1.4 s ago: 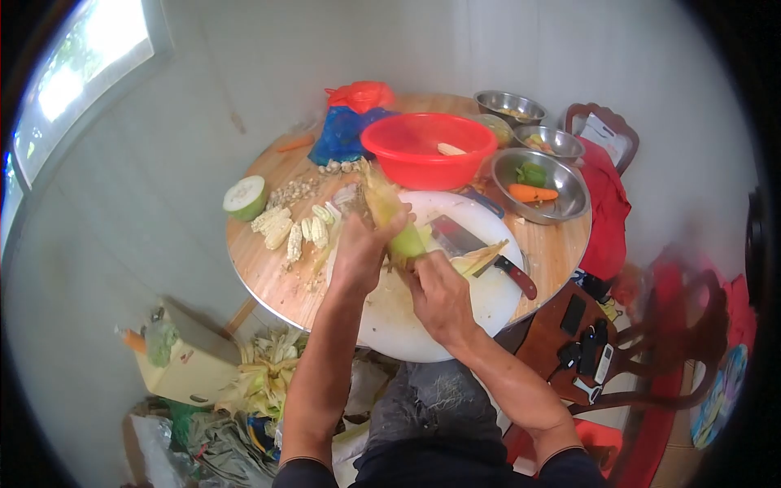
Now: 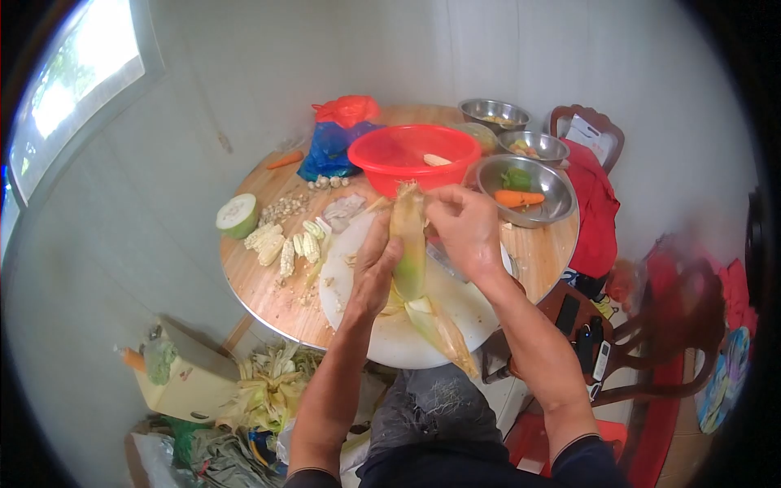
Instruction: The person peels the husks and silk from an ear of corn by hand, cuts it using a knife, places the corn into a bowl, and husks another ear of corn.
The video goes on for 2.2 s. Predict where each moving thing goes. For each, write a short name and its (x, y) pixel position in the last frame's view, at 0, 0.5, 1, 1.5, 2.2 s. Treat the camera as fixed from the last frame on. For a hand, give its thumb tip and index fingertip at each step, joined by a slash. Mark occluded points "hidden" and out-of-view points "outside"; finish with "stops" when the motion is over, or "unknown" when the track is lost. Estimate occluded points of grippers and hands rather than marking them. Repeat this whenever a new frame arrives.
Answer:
ear of corn in pale green husk: (408, 242) (392, 238) (397, 268) (384, 258) (416, 248)
left hand: (398, 235)/(404, 211) (387, 231)/(382, 206) (394, 233)/(389, 224) (370, 214)/(372, 214) (439, 252)/(421, 208)
right hand: (429, 202)/(426, 204) (443, 226)/(436, 227) (433, 261)/(426, 271) (459, 332)/(450, 336) (423, 225)/(424, 209)

